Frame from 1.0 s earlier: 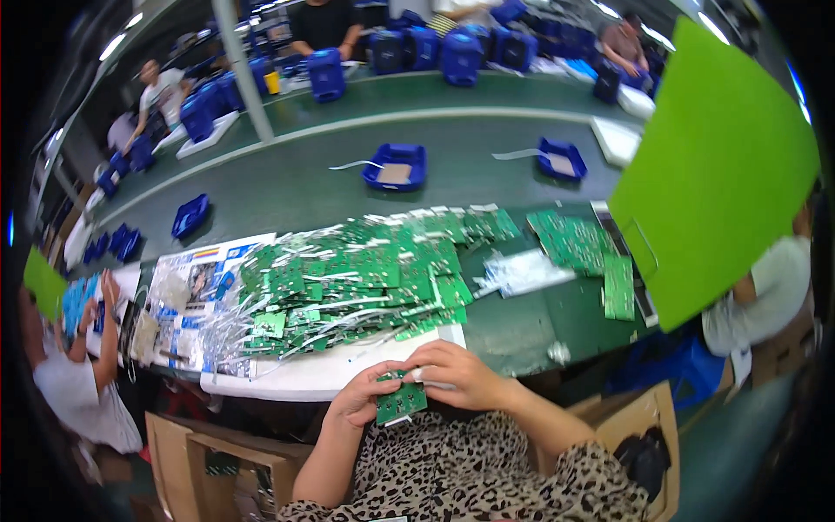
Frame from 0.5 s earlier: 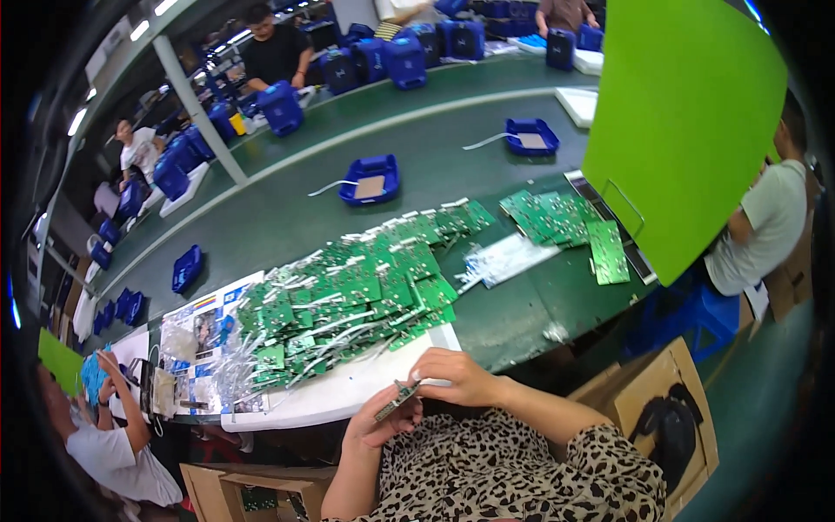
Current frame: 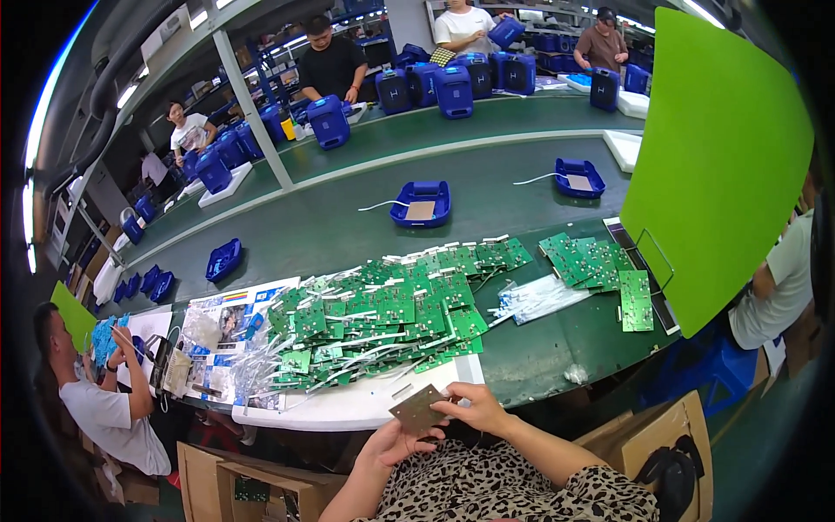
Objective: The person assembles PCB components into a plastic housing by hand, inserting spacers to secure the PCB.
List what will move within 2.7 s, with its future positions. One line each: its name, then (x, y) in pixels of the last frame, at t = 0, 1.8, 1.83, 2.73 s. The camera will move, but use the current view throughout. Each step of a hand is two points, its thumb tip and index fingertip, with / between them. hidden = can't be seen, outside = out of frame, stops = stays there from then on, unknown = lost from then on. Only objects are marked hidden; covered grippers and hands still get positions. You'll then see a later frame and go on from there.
small green circuit board with brown back: (419, 410) (426, 388) stops
left hand: (408, 407)/(437, 410) (415, 396)/(419, 398) stops

